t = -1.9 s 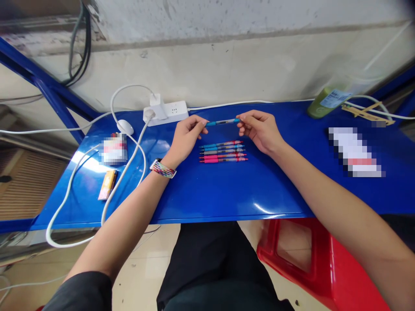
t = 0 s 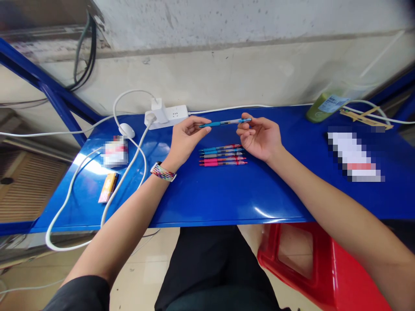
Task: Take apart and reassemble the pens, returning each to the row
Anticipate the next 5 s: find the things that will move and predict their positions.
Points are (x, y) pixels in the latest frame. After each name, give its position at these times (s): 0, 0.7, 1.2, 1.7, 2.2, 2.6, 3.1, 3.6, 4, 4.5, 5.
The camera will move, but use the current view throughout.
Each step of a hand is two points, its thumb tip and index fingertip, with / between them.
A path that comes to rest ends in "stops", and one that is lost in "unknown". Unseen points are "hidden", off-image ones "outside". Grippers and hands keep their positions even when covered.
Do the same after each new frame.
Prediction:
blue pen: (225, 123) (225, 122) (225, 122) (227, 121) (226, 122) (226, 122) (227, 121) (226, 122) (226, 122) (221, 124) (223, 138)
left hand: (212, 129)/(209, 124) (212, 129)/(210, 123) (213, 130)/(210, 123) (212, 130)/(210, 123) (212, 130)/(210, 124) (213, 129)/(210, 124) (214, 130)/(210, 124) (214, 130)/(210, 124) (214, 130)/(210, 124) (212, 130)/(208, 124) (212, 140)/(215, 141)
right hand: (247, 116)/(244, 117) (250, 120)/(247, 114) (248, 118)/(246, 116) (251, 115)/(244, 114) (250, 117)/(245, 114) (250, 116)/(245, 115) (251, 116)/(244, 113) (249, 114)/(244, 114) (250, 115)/(244, 114) (238, 120)/(237, 119) (236, 138)/(231, 138)

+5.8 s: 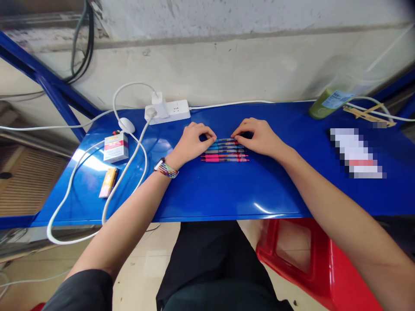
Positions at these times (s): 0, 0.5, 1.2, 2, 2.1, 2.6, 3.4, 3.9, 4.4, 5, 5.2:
pink pen with dark refill: (225, 159) (224, 160) (224, 167) (222, 129) (223, 126) (221, 125) (222, 123) (223, 123) (222, 122) (225, 117) (225, 115)
left hand: (213, 139)/(216, 141) (212, 136)/(215, 141) (212, 130)/(215, 138) (218, 127)/(216, 132) (215, 125)/(214, 129) (213, 122)/(210, 131) (216, 126)/(215, 121) (211, 114)/(209, 137) (216, 125)/(210, 112) (206, 113)/(203, 128) (206, 116)/(203, 117)
right hand: (236, 138)/(230, 139) (224, 156)/(229, 163) (220, 169)/(226, 169) (234, 121)/(235, 130) (238, 118)/(239, 125) (236, 120)/(238, 121) (236, 118)/(239, 118) (238, 120)/(239, 118) (238, 118)/(241, 117) (242, 112)/(247, 115) (248, 109)/(253, 114)

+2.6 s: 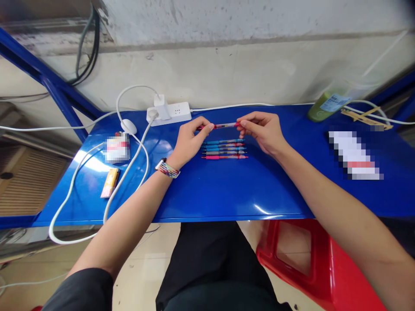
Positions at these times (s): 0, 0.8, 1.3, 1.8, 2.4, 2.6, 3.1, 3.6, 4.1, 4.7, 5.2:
pink pen with dark refill: (222, 126) (222, 124) (224, 124) (223, 124) (225, 119) (226, 117) (226, 117) (226, 117) (227, 121) stops
left hand: (214, 123)/(211, 132) (217, 128)/(216, 123) (212, 116)/(210, 139) (217, 126)/(211, 113) (207, 115)/(204, 129) (207, 118)/(204, 119) (204, 119)/(202, 118) (204, 118)/(201, 117) (211, 125)/(209, 122) (207, 118)/(210, 119) (214, 129)/(211, 115)
right hand: (237, 121)/(239, 122) (237, 119)/(240, 120) (239, 121)/(239, 120) (239, 120)/(241, 119) (243, 114)/(247, 117) (248, 110)/(253, 116) (251, 108)/(256, 116) (253, 108)/(257, 115) (244, 113)/(250, 118) (240, 114)/(246, 120) (238, 115)/(244, 121)

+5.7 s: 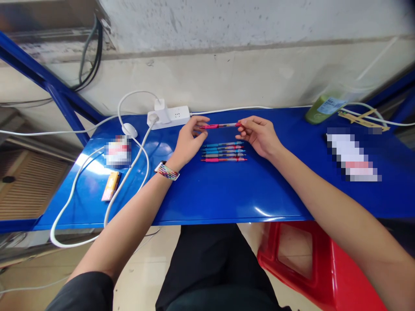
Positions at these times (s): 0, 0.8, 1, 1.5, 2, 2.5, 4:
left hand: (206, 133)/(209, 121) (209, 130)/(211, 123) (211, 128)/(213, 125) (211, 127)/(211, 123) (214, 130)/(214, 125) stops
right hand: (236, 120)/(242, 124) (235, 120)/(242, 124) (236, 120)/(242, 123) (245, 114)/(238, 117) (246, 114)/(242, 115) (247, 118)/(247, 116) (248, 116)/(245, 113)

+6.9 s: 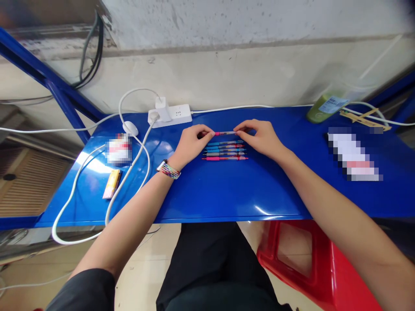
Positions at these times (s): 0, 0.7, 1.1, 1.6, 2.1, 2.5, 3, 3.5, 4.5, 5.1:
pink pen with red refill: (225, 158) (225, 158) (225, 158) (225, 158) (225, 158) (223, 162) (228, 134) (223, 126) (226, 125) (225, 118)
left hand: (214, 133)/(214, 136) (211, 139)/(214, 141) (213, 135)/(216, 138) (215, 131)/(220, 138) (210, 124)/(215, 134) (210, 124)/(215, 133) (224, 134)/(224, 137) (214, 129)/(216, 128) (214, 120)/(210, 128) (206, 117)/(202, 117)
right hand: (238, 133)/(234, 134) (240, 139)/(233, 141) (237, 134)/(231, 135) (232, 131)/(227, 135) (223, 147)/(228, 156) (217, 162)/(221, 167) (227, 138)/(222, 137) (237, 126)/(238, 125) (235, 126)/(236, 121) (251, 117)/(251, 115)

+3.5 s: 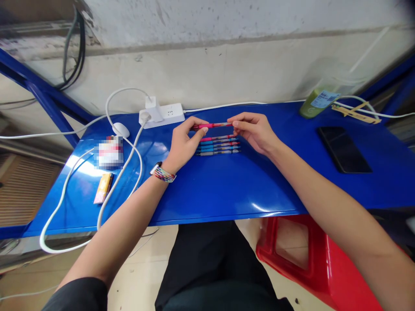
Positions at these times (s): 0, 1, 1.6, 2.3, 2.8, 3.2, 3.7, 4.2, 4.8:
pink pen with red refill: (215, 125) (218, 124) (217, 117) (217, 124) (217, 125) (218, 126) (220, 121) (219, 119) (215, 122)
left hand: (207, 129)/(208, 127) (206, 120)/(203, 128) (197, 116)/(194, 117) (207, 121)/(201, 131) (206, 122)/(206, 117) (210, 127)/(209, 130) (208, 125)/(205, 124) (208, 125)/(203, 121) (203, 126)/(201, 123)
right hand: (229, 124)/(230, 123) (227, 125)/(228, 120) (243, 115)/(243, 113) (231, 122)/(231, 120) (228, 123)/(229, 121) (228, 124)/(231, 122) (239, 109)/(235, 115) (241, 112)/(238, 111) (234, 118)/(234, 117)

